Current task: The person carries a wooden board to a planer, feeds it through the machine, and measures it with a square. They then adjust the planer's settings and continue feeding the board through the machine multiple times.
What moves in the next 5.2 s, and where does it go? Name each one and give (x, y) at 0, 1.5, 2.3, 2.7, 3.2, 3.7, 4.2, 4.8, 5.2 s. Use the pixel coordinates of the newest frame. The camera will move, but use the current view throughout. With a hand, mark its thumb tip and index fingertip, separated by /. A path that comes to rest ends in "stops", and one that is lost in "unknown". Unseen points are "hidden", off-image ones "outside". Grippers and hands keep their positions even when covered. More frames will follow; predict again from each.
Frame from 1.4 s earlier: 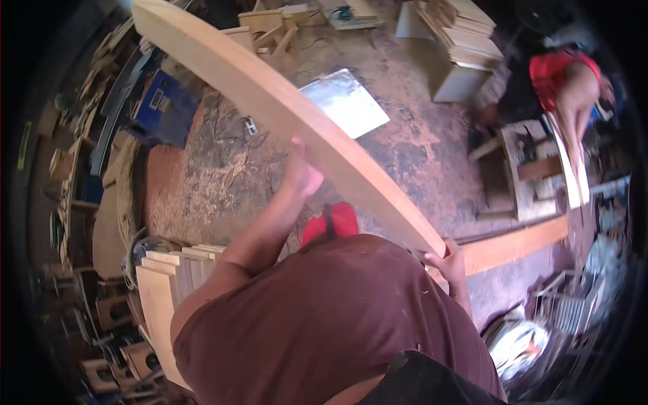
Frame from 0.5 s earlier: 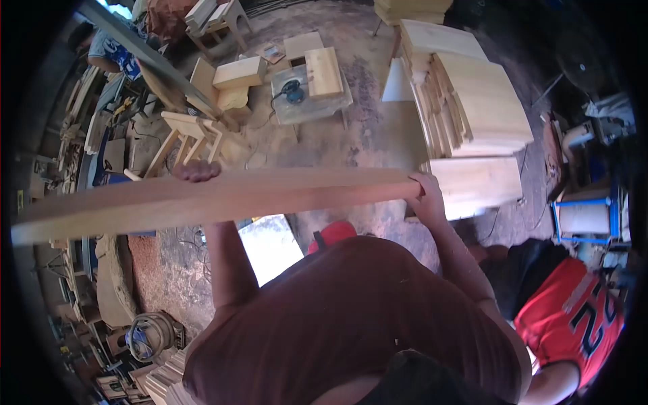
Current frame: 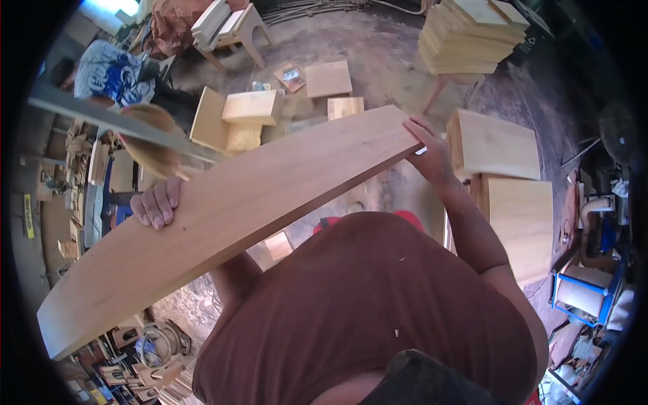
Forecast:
long wooden board: (233, 202) outside outside outside (566, 15) hidden hidden (616, 127) (625, 156)
left hand: (142, 211)/(149, 225) outside outside outside (562, 11)/(567, 19) unknown
right hand: (405, 148)/(409, 119) outside outside (511, 6)/(514, 12) (532, 63)/(530, 68) (588, 89)/(590, 94) (603, 105)/(603, 108) (619, 141)/(618, 144) (622, 170)/(621, 174)

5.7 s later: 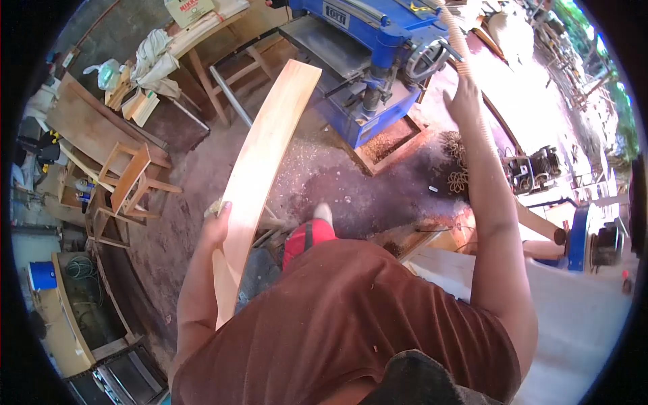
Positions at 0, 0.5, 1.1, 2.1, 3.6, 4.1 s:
long wooden board: (253, 177) (256, 98) (263, 81) (257, 69) (270, 60) (284, 55)
metal planer handwheel: (425, 60) (437, 69) (440, 78) (434, 70) (442, 82) (439, 80)
left hand: (229, 200)/(224, 210) (238, 98)/(227, 114) (244, 80)/(234, 93) (296, 66)/(294, 44) (322, 50)/(320, 36) (321, 53)/(320, 36)
right hand: (446, 91)/(460, 72) (429, 81)/(437, 81) (446, 70)/(450, 71) (445, 65)/(446, 63) (453, 67)/(456, 67) (451, 64)/(453, 64)

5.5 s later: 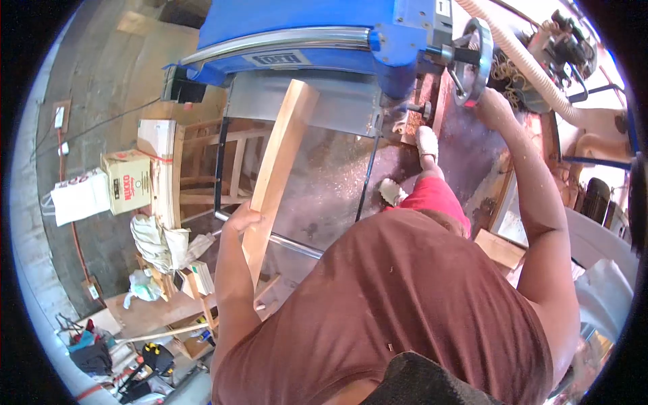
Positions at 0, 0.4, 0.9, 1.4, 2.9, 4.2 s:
long wooden board: (270, 182) (293, 175) (285, 176) (310, 172) (302, 169) (269, 216)
metal planer handwheel: (471, 62) (470, 64) (448, 69) (443, 72) (464, 74) (483, 61)
left hand: (263, 217)/(268, 198) (288, 224)/(277, 190) (293, 211)/(276, 187) (321, 112)/(310, 105) (316, 115)/(302, 97) (311, 121)/(283, 101)
right hand: (477, 102)/(477, 97) (477, 101)/(473, 97) (476, 103)/(472, 97) (473, 110)/(466, 96) (470, 107)/(465, 95) (468, 58)/(466, 55)

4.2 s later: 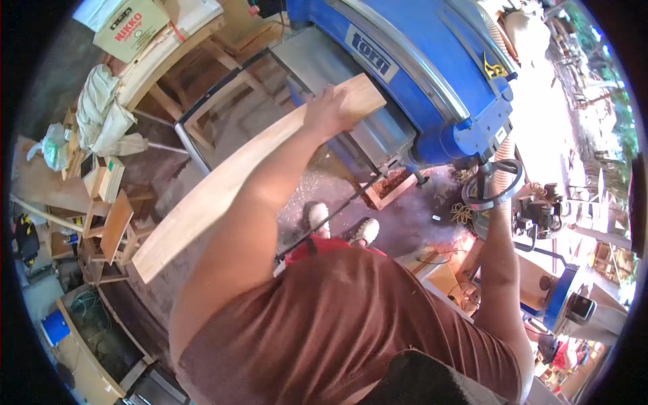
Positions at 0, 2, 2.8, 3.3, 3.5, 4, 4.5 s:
long wooden board: (241, 169) (259, 156) (255, 164) (257, 164) (245, 174) (251, 168) (251, 168)
left hand: (350, 122)/(344, 87) (254, 188)/(243, 148) (248, 197)/(238, 160) (255, 190)/(243, 154) (236, 209)/(223, 175) (250, 39)/(242, 32) (253, 7)/(251, 4)
right hand: (485, 176)/(484, 172) (512, 174)/(515, 172) (509, 169)/(510, 167) (515, 192)/(518, 190) (514, 189)/(517, 190) stops

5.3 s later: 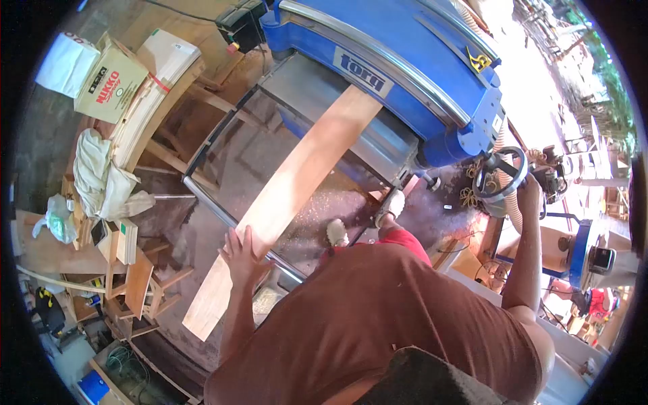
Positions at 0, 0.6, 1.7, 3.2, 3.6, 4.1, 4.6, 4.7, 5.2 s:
long wooden board: (280, 199) (294, 180) (279, 212) (285, 189) (287, 185) (342, 347) (283, 190) (286, 193) (276, 208)
left hand: (270, 253)/(249, 224) (291, 217)/(282, 186) (261, 276)/(246, 248) (297, 210)/(287, 177) (311, 197)/(299, 170) outside (283, 225)/(262, 187) (280, 234)/(259, 198) (253, 282)/(232, 250)
right hand: (521, 178)/(522, 176) (516, 189)/(518, 178) (515, 172)/(515, 157) (490, 180)/(497, 164) (510, 191)/(527, 180) (505, 178)/(520, 164) (498, 162)/(500, 152) (503, 160)/(505, 152) (527, 163)/(528, 161)

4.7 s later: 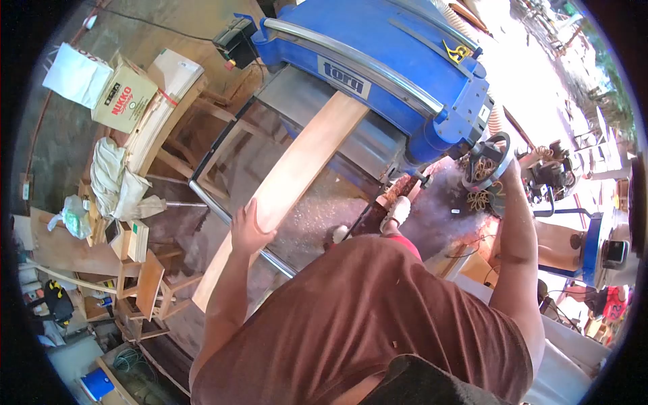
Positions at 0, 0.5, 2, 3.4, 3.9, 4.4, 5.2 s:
long wooden board: (277, 192) (271, 208) (272, 204) (285, 179) stops
yellow combination square with steel rule: (456, 52) (456, 52) (456, 52) (468, 137) (493, 192) (514, 183) (523, 136)
left hand: (273, 231)/(253, 196) (248, 276)/(229, 245) (258, 257)/(239, 224) (492, 187)/(493, 149) (539, 236)/(530, 237) (561, 220)/(546, 225) (579, 155)/(564, 157)
right hand: (495, 151)/(497, 143) (517, 148)/(519, 146) (526, 129)/(535, 119) (531, 192)/(502, 203) (547, 247)/(538, 243) (570, 229)/(565, 228) (585, 157)/(580, 157)

